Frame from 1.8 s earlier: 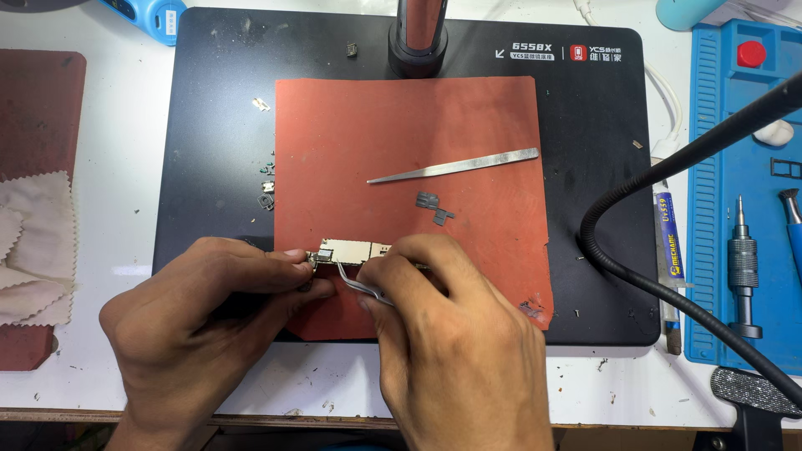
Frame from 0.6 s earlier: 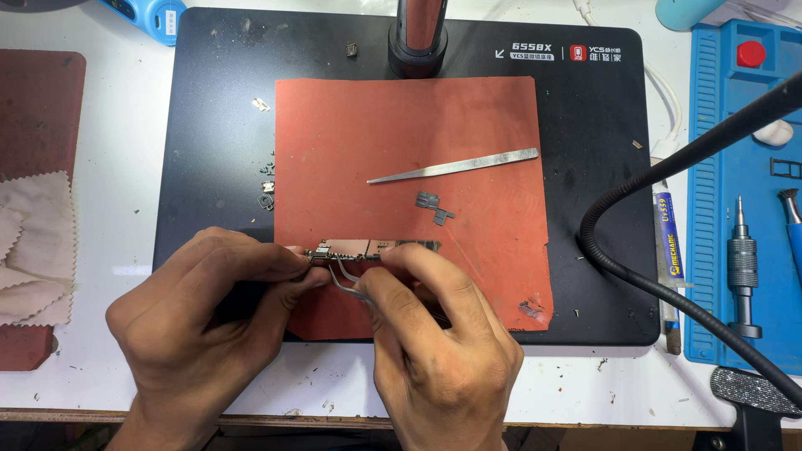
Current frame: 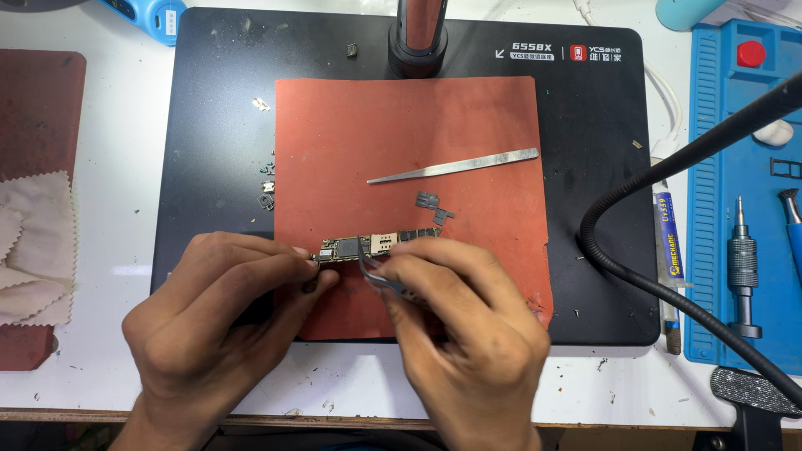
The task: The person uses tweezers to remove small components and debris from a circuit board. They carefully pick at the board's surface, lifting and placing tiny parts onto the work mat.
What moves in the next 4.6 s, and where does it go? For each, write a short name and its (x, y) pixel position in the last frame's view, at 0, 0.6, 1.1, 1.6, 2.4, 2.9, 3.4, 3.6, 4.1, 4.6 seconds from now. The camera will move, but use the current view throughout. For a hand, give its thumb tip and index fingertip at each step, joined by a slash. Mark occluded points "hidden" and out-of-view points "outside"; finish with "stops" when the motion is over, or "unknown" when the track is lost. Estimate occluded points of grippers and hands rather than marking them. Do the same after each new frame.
narrow phone circuit board: (373, 246) (381, 258) (377, 256) (383, 263) stops
curved-tip metal tweezers: (395, 287) (405, 272) (402, 263) (415, 278) (418, 280) (414, 285) (410, 274) (412, 270) (426, 276) (429, 280)
left hand: (322, 275)/(303, 261) (347, 309)/(322, 251) (328, 279)/(315, 236) (333, 276)/(324, 233) (336, 274)/(324, 235) (337, 273)/(322, 230) (336, 274)/(318, 235) stops
right hand: (388, 283)/(392, 262) (428, 291)/(411, 251) (426, 287)/(422, 256) (435, 301)/(425, 269) (431, 299)/(429, 270) (433, 305)/(426, 271) (417, 294)/(424, 270) (416, 284)/(426, 263) (415, 285)/(424, 261) (411, 291)/(424, 260)

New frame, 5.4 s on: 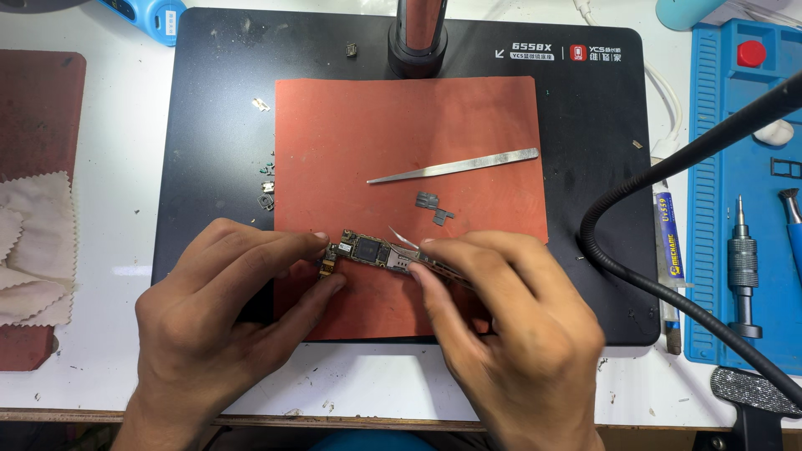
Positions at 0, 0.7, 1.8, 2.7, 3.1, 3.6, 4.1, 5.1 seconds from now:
curved-tip metal tweezers: (436, 264) (409, 289) (396, 281) (394, 283) (393, 285) (386, 295) (403, 287) (413, 329)
left hand: (331, 275)/(317, 236) (321, 288)/(293, 244) (319, 285)/(308, 267) (333, 292)/(330, 275) (327, 286)/(326, 279) (321, 276)/(327, 267) (328, 276)/(321, 257) (341, 308)/(323, 294)
right hand: (421, 269)/(436, 240) (411, 296)/(406, 247) (408, 294)/(390, 255) (411, 304)/(391, 261) (405, 296)/(400, 267) (416, 299)/(400, 280) (415, 282)/(395, 278) (391, 333)/(392, 263)

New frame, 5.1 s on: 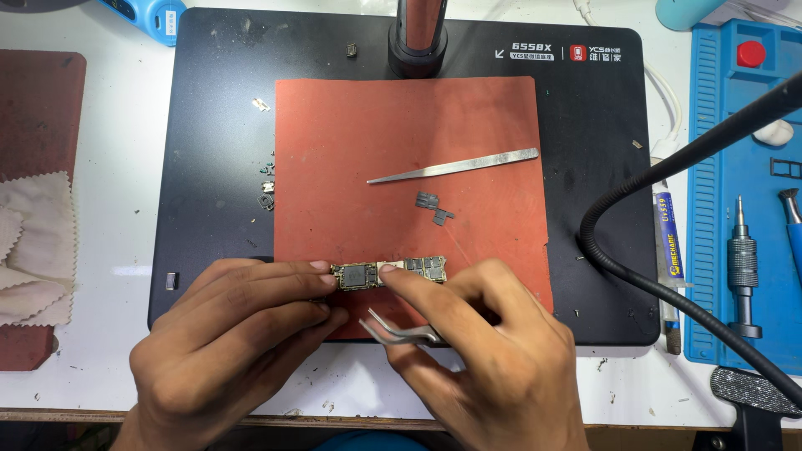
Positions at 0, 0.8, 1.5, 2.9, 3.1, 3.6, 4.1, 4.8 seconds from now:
narrow phone circuit board: (382, 273) (362, 278) (363, 272) (373, 275) stops
curved-tip metal tweezers: (414, 335) (388, 321) (390, 281) (400, 290) (396, 287) (394, 283) (383, 273) (426, 235)
left hand: (341, 313)/(322, 300) (335, 323)/(319, 303) (328, 309)/(316, 311) (328, 310)/(350, 288) (329, 312)/(352, 289) (325, 306)/(345, 282) (328, 309)/(348, 282) (334, 316)/(343, 287)
right hand: (391, 338)/(392, 268) (401, 310)/(378, 278) (404, 289)/(394, 273) (405, 312)/(403, 276) (398, 307)/(401, 277) (415, 298)/(397, 269) (421, 311)/(412, 268) (448, 252)/(437, 213)

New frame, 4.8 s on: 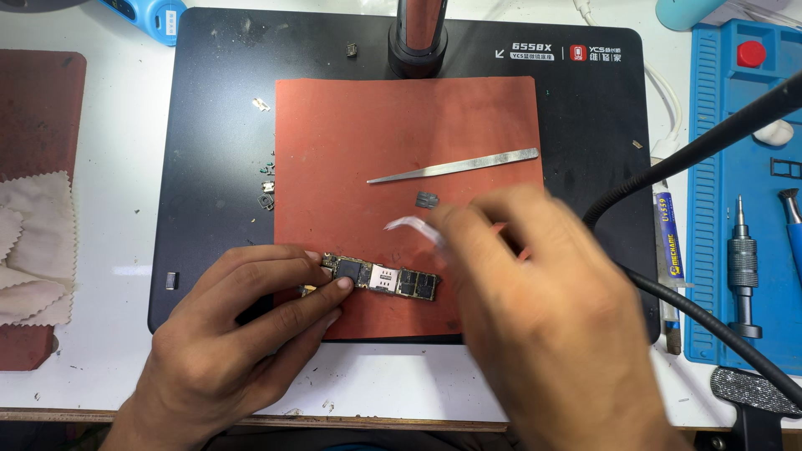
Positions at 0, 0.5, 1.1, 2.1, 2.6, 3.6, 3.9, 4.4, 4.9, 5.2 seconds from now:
narrow phone circuit board: (376, 278) (372, 274) (355, 274) (352, 274) (358, 274) (366, 274) (370, 274) (373, 273) stops
curved-tip metal tweezers: (429, 233) (381, 288) (358, 275) (356, 279) (364, 282) (380, 264) (426, 254) (407, 283) (382, 266) hidden
tiny scrap of debris: (386, 228) (429, 91) stops
left hand: (336, 314)/(345, 285) (334, 310)/(343, 284) (326, 310)/(328, 289) (326, 311)/(323, 293) (325, 308)/(324, 290) (314, 309)/(325, 298) (317, 309)/(322, 294) (324, 303)/(315, 280) (329, 307)/(319, 272) (305, 309)/(311, 272)
right hand: (450, 251)/(439, 212) (421, 319)/(399, 275) (401, 324)/(394, 280) (409, 305)/(397, 270) (410, 304)/(395, 283) (397, 278)/(391, 256) (416, 263)/(425, 238) (410, 303)/(419, 262) (406, 322)/(413, 276) (353, 344)/(363, 308)

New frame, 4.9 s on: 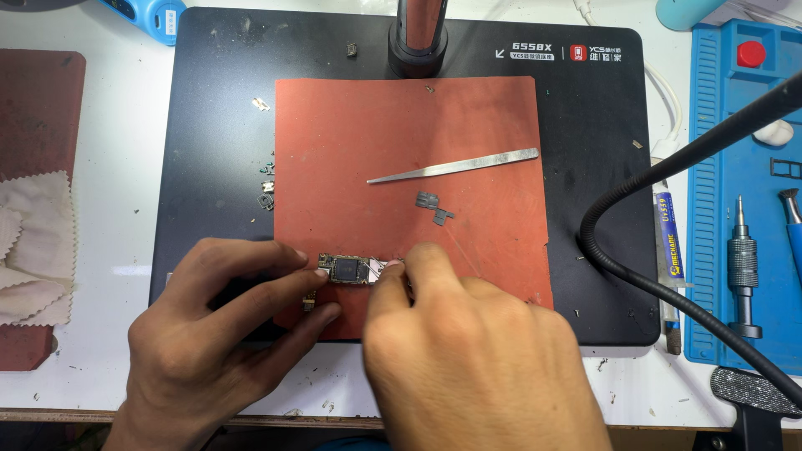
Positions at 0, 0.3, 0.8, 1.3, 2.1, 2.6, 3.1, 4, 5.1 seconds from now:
narrow phone circuit board: (371, 272) (376, 269) (375, 271) (376, 272) (374, 270) (412, 273) (368, 270) (376, 272) (346, 272)
curved-tip metal tweezers: (382, 266) hidden hidden hidden hidden hidden hidden (372, 289) hidden
left hand: (329, 307)/(319, 272) (305, 308)/(311, 271) (310, 316)/(300, 286) (325, 305)/(316, 282) (314, 319)/(320, 270) (316, 325)/(307, 281) (315, 307)/(320, 281) (325, 312)/(321, 265) (321, 318)/(320, 265)
right hand: (406, 322)/(413, 276) (353, 344)/(363, 308) (328, 341)/(346, 305) (346, 320)/(377, 272) (346, 348)/(382, 289) (318, 340)/(342, 282) (324, 336)/(355, 292) (383, 332)/(401, 316) (420, 362)/(403, 322)

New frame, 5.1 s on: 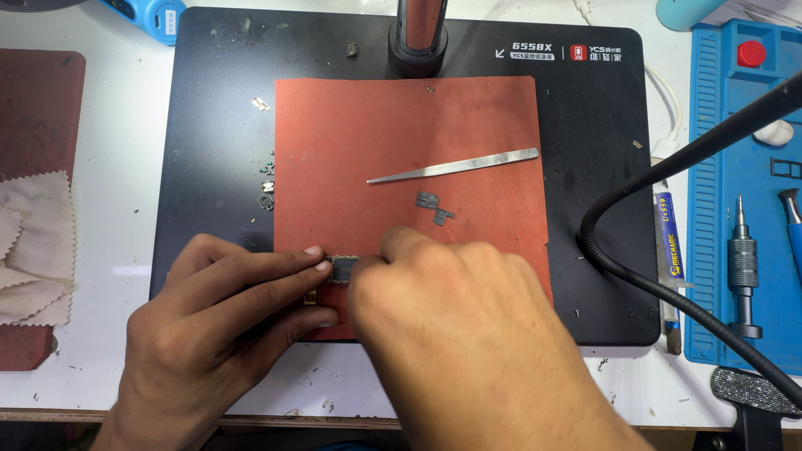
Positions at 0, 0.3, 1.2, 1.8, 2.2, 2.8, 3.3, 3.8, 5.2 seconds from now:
narrow phone circuit board: (346, 269) (345, 267) (375, 270) (375, 269) (376, 269) (376, 270) (376, 270) (376, 270) (362, 280)
curved-tip metal tweezers: hidden hidden (378, 299) (369, 315) (376, 297) (389, 284) (394, 271) (408, 268) (387, 294)
right hand: (421, 359)/(403, 319) (378, 329)/(389, 307) (393, 365)/(387, 330) (390, 343)/(383, 289) (418, 326)/(399, 275) (405, 306)/(399, 271) (400, 296)/(406, 263) (415, 290)/(419, 255) (374, 305)/(386, 287)

